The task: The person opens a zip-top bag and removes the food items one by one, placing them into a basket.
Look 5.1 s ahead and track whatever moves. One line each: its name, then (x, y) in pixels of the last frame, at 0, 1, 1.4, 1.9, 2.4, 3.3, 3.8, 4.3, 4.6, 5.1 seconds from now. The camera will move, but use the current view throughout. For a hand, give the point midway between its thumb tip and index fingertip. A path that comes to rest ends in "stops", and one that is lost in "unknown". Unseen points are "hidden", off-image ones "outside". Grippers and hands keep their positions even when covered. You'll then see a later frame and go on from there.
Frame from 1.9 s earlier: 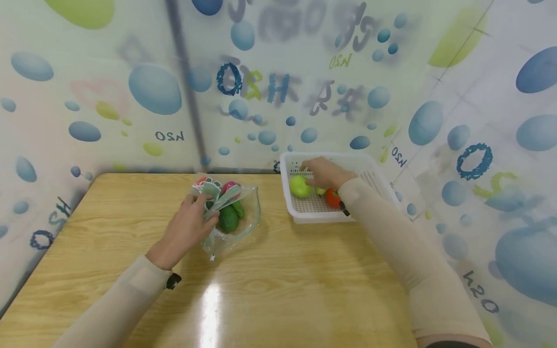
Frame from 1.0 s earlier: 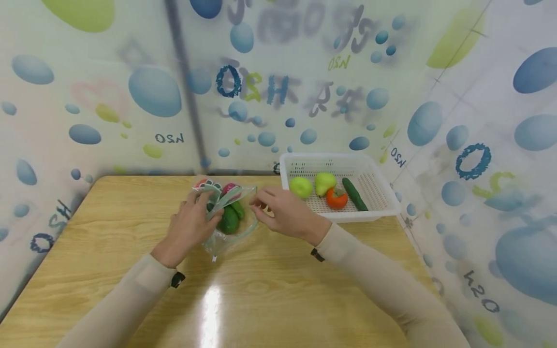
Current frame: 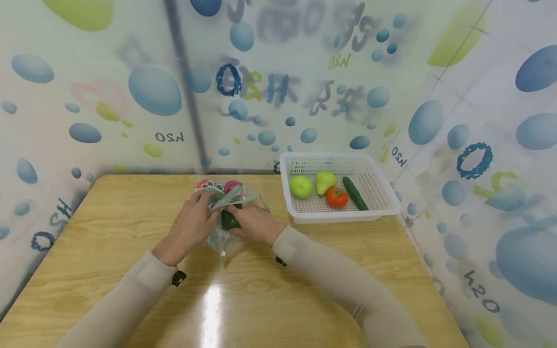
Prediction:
dark green avocado: (231, 218) (234, 218) (239, 218) (250, 213) (278, 198) (313, 192) (318, 195) (316, 202) stops
left hand: (212, 201) (209, 202) (208, 202) (206, 202) (205, 202) (205, 204) (205, 204) (205, 203) (206, 204) (205, 214)
right hand: (222, 219) (222, 219) (228, 219) (241, 217) (270, 201) (305, 194) (309, 197) (308, 194) (300, 184) (264, 197)

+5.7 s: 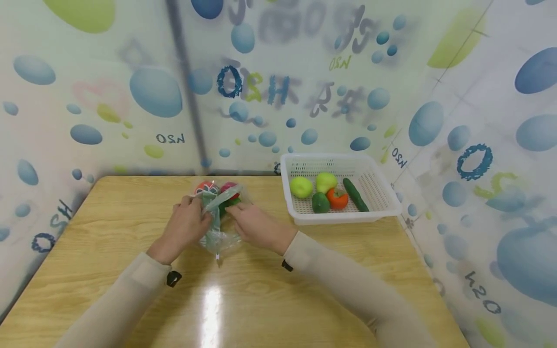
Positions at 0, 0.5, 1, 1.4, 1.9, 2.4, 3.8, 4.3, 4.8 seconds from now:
dark green avocado: hidden (223, 212) (226, 216) (227, 219) (231, 224) (237, 224) (303, 199) (301, 204) (304, 206)
left hand: (201, 217) (200, 216) (202, 214) (205, 211) (212, 204) (210, 207) (201, 211) (206, 205) (216, 201)
right hand: (224, 215) (221, 208) (217, 211) (219, 216) (221, 222) (229, 224) (295, 201) (294, 204) (294, 194)

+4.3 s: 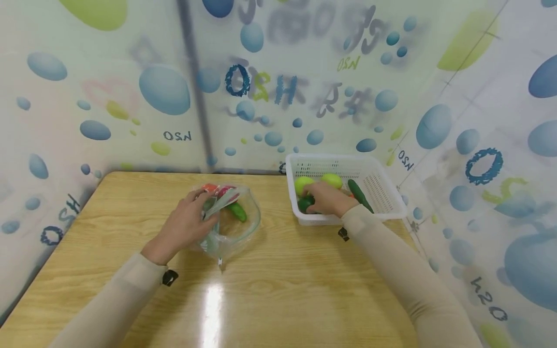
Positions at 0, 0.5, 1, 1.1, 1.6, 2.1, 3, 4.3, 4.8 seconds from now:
dark red round fruit: (227, 194) (227, 194) (227, 194) (227, 194) (227, 194) (248, 206) (250, 209) (262, 205) (291, 196)
left hand: (212, 203) (221, 200) (225, 197) (225, 197) (224, 198) (226, 205) (224, 207) (219, 206) (216, 207)
right hand: (299, 204) (299, 194) (261, 210) (251, 217) (239, 215) (245, 211) (246, 211) (256, 208) (285, 197)

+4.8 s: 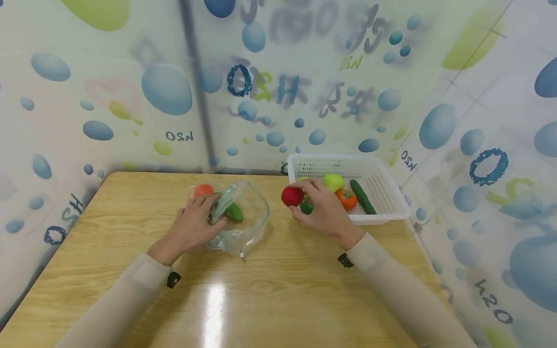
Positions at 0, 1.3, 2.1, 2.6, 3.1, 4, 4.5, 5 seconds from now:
dark red round fruit: (292, 196) (361, 194) (360, 211) stops
right hand: (287, 197) (356, 192) (357, 200) (348, 194) (313, 196) (235, 219) (232, 212) (230, 211)

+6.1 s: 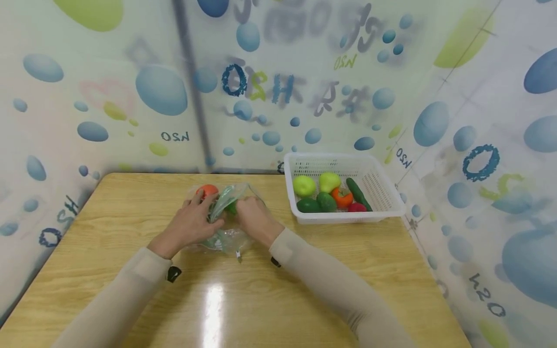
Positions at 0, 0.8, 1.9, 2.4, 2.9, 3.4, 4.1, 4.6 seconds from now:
long green pepper: (231, 207) (247, 206) (299, 191) (340, 174) (355, 184) (355, 187) (356, 192) (356, 192)
right hand: (234, 214) (250, 210) (308, 194) (345, 178) (358, 185) (336, 180) (233, 221) (232, 218)

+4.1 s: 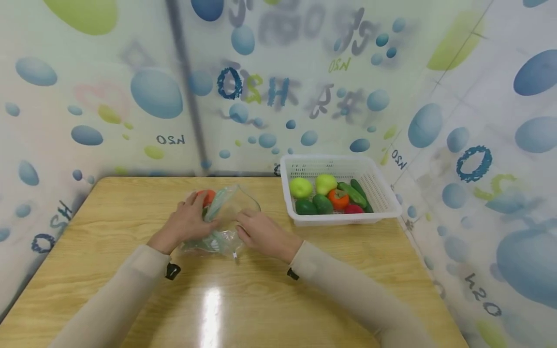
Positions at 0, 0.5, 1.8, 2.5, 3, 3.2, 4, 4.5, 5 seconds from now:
orange-red tomato: (208, 198) (208, 198) (222, 215) (235, 213) (282, 180) (302, 173) (308, 181) stops
left hand: (208, 206) (206, 209) (201, 220) (192, 221) (188, 220) (186, 222) (189, 224) (195, 220) (195, 218)
right hand: (229, 224) (228, 220) (217, 218) (224, 214) (272, 180) (293, 172) (300, 171) (222, 224) (218, 219)

